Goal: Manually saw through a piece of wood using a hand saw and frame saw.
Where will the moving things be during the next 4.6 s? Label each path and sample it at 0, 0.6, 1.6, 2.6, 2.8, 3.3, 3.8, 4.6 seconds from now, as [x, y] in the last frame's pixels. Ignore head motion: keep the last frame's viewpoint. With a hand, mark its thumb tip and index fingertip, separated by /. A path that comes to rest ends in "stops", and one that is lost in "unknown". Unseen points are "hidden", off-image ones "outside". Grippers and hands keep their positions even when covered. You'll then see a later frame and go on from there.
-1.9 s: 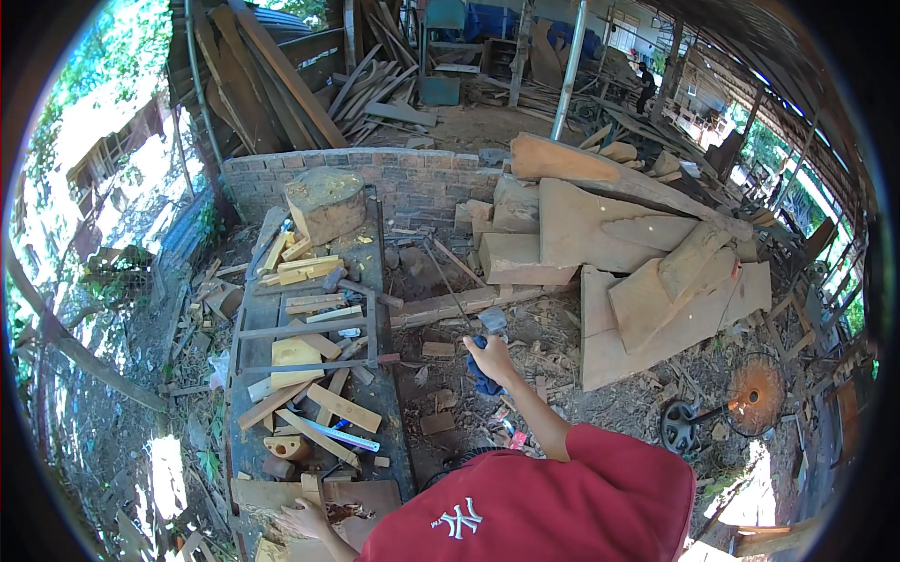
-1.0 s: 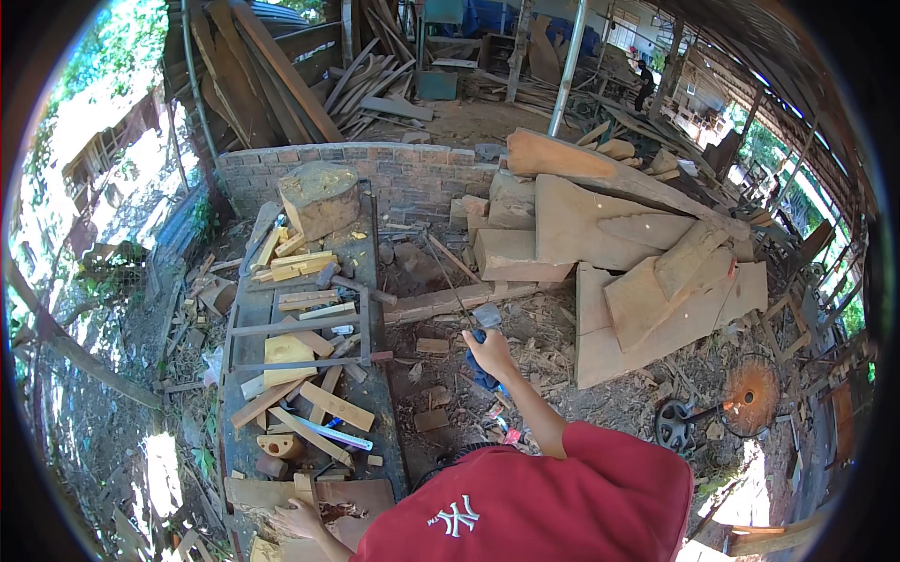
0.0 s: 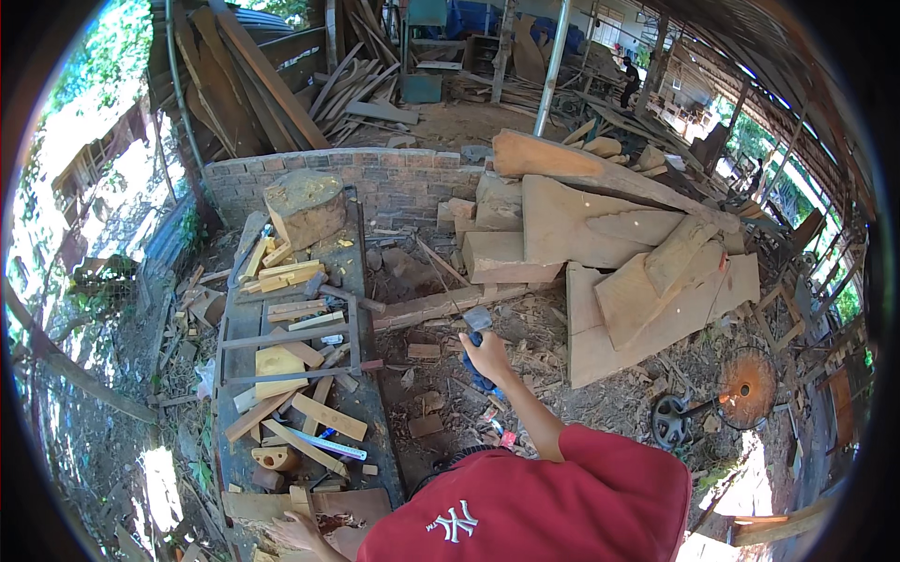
hand saw with blue cloth-wrapped handle: [471, 333] [466, 338] [462, 346] [464, 349] [465, 350] [438, 373] [362, 439] [321, 474]
short pale wood block: [301, 502] [299, 501] [288, 513] [287, 514] [287, 513] [290, 518] [280, 533] outside
left hand: [284, 514]/[271, 521] [306, 505]/[289, 509] [288, 512]/[263, 518] [288, 512]/[272, 519] [288, 511]/[272, 517] [294, 515]/[265, 523] [293, 534]/[274, 541] outside
right hand: [461, 334]/[473, 346] [456, 339]/[468, 349] [453, 347]/[464, 354] [454, 350]/[466, 357] [456, 352]/[468, 361] [427, 373]/[442, 374] [359, 444]/[373, 435] [333, 482]/[326, 461]

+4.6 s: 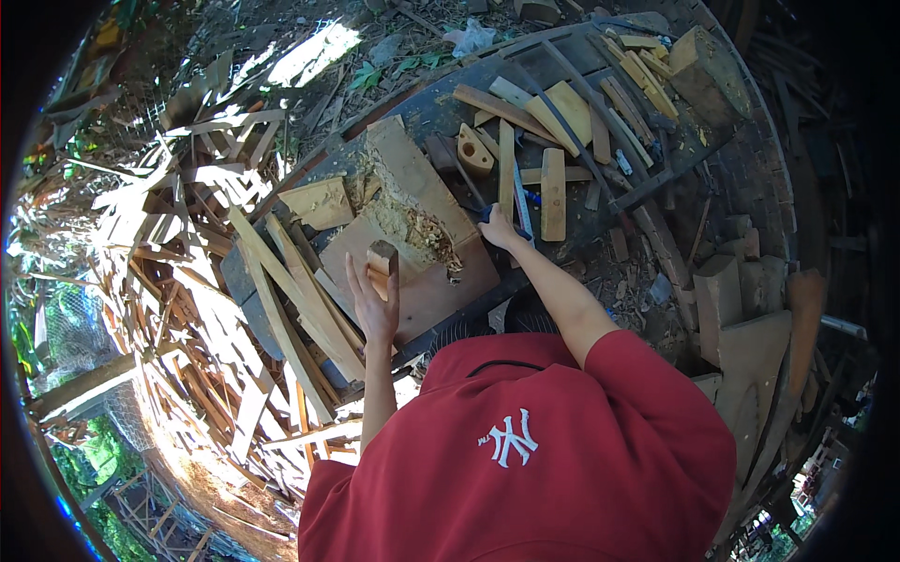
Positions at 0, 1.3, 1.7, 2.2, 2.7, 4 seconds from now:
hand saw with blue cloth-wrapped handle: [482, 208] [516, 181] stops
left hand: [394, 276]/[365, 260] [422, 350]/[385, 352] [439, 356]/[407, 344] [442, 370]/[428, 347] [481, 356]/[461, 333] [493, 464]/[488, 482]
right hand: [478, 224]/[495, 205] [631, 260]/[630, 255] [649, 332]/[648, 330] [608, 384]/[613, 381] [645, 430]/[645, 430] [483, 285]/[485, 282]

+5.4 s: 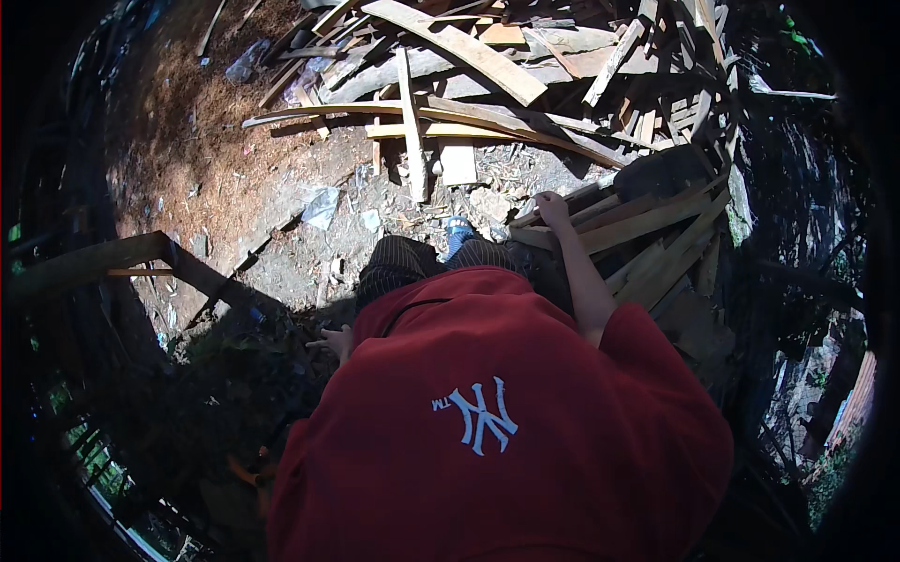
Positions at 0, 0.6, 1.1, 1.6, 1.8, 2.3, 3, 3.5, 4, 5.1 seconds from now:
left hand: [340, 324]/[314, 330] [259, 202]/[256, 153] unknown
right hand: [539, 201]/[542, 202] [478, 323]/[508, 285] [477, 269]/[483, 230] outside outside [438, 65]/[419, 38] [522, 329]/[543, 304] [633, 366]/[635, 365] [676, 361]/[696, 355] [673, 411]/[668, 411]

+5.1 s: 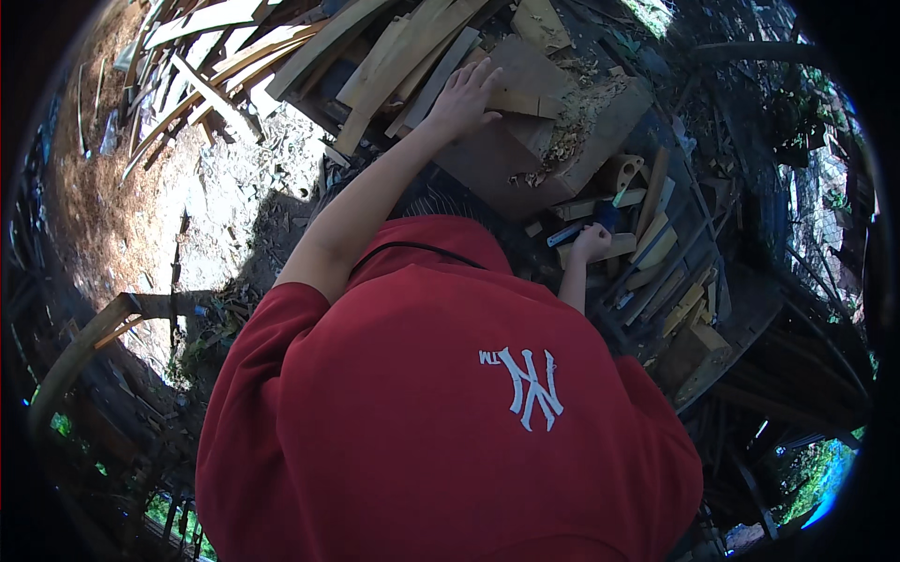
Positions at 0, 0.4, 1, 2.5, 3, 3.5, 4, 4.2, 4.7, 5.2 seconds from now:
hand saw with blue cloth-wrapped handle: [609, 212] [607, 218] [598, 224] [464, 126] [464, 121] [419, 98] [376, 79] [406, 63] [555, 126] [552, 127]
short pale wood block: [517, 103] [516, 108] [483, 80] [478, 83] [478, 79] [472, 56] [357, 63] [351, 66] [367, 70] [368, 67]
left hand: [498, 110]/[497, 69] [485, 116]/[488, 87] [454, 93]/[465, 63] [437, 79]/[474, 62] [442, 76]/[475, 59] [453, 79]/[455, 61] [349, 86]/[345, 64] [338, 90]/[331, 69] [355, 94]/[345, 78] [353, 91]/[343, 73]
right hand: [596, 216]/[591, 220] [601, 225]/[614, 235] [601, 227]/[607, 238] [449, 151]/[471, 151] [451, 148]/[472, 146] [449, 128]/[466, 121] [399, 99]/[409, 90] [422, 89]/[435, 85] [562, 142]/[577, 164] [594, 353]/[585, 319]

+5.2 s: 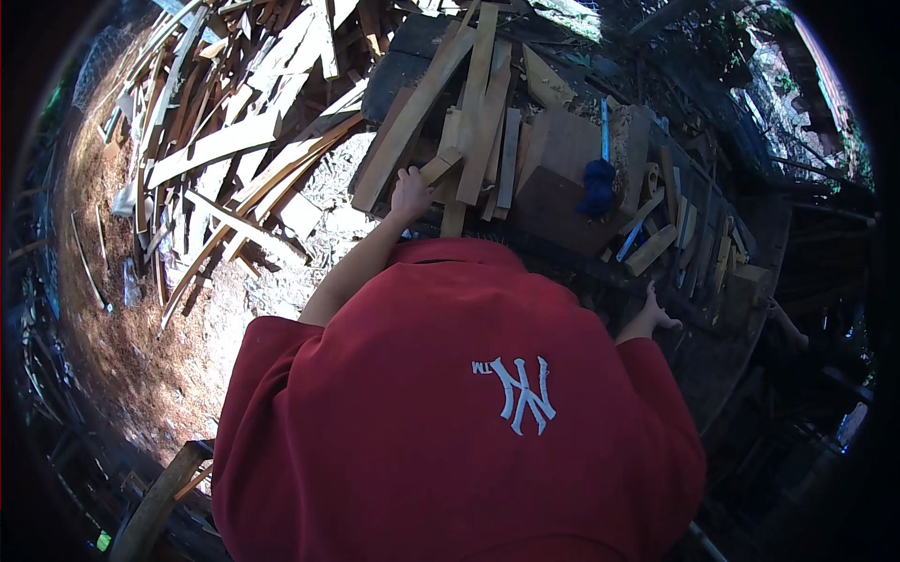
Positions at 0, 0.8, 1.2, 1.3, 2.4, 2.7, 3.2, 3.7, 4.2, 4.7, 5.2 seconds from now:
short pale wood block: [440, 166] [429, 150] [414, 163] [422, 163] [421, 166] [419, 165] [420, 165] [419, 167] stops
left hand: [432, 191]/[414, 176] [433, 182]/[412, 172] [421, 192]/[400, 181] [420, 192]/[405, 178] [415, 194]/[404, 186] [413, 193]/[402, 185] [413, 194]/[402, 186] [418, 209]/[398, 179] [421, 223]/[396, 196] [388, 247]/[359, 240] [461, 282]/[439, 265]
right hand: [687, 325]/[665, 306] [641, 284]/[618, 276] [634, 296]/[613, 292] [632, 301]/[610, 299] [604, 304]/[583, 305] [607, 297]/[588, 300] [600, 302]/[581, 305] [567, 347]/[553, 349] [567, 362]/[556, 367] [648, 330]/[641, 335] [689, 309]/[683, 307]

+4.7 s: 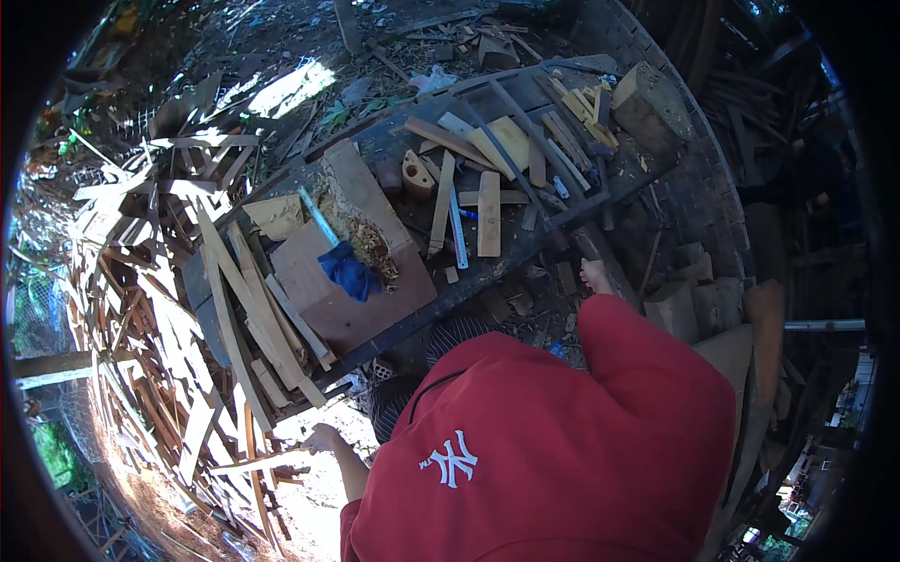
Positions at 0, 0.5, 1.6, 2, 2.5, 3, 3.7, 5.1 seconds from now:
hand saw with blue cloth-wrapped handle: [340, 257] [340, 257] [340, 257] [340, 257] [340, 257] [340, 257] [340, 257] [438, 216]
dark-faced wood block with a saw cut: [602, 105] [602, 105] [602, 99] [580, 76] [418, 296] [369, 351] [359, 334] [317, 290]
left hand: [317, 427]/[297, 440] [377, 406]/[354, 409] [415, 321]/[395, 320] [443, 307]/[426, 297] [437, 313]/[391, 284] [361, 373]/[348, 339] [371, 369]/[362, 348] [319, 331]/[294, 318]
right hand: [579, 261]/[579, 271] [592, 201]/[586, 206] [602, 114]/[598, 120] [580, 129]/[556, 119] [436, 342]/[461, 300] [400, 261]/[386, 270] [391, 311]/[367, 265] [435, 218]/[440, 220]

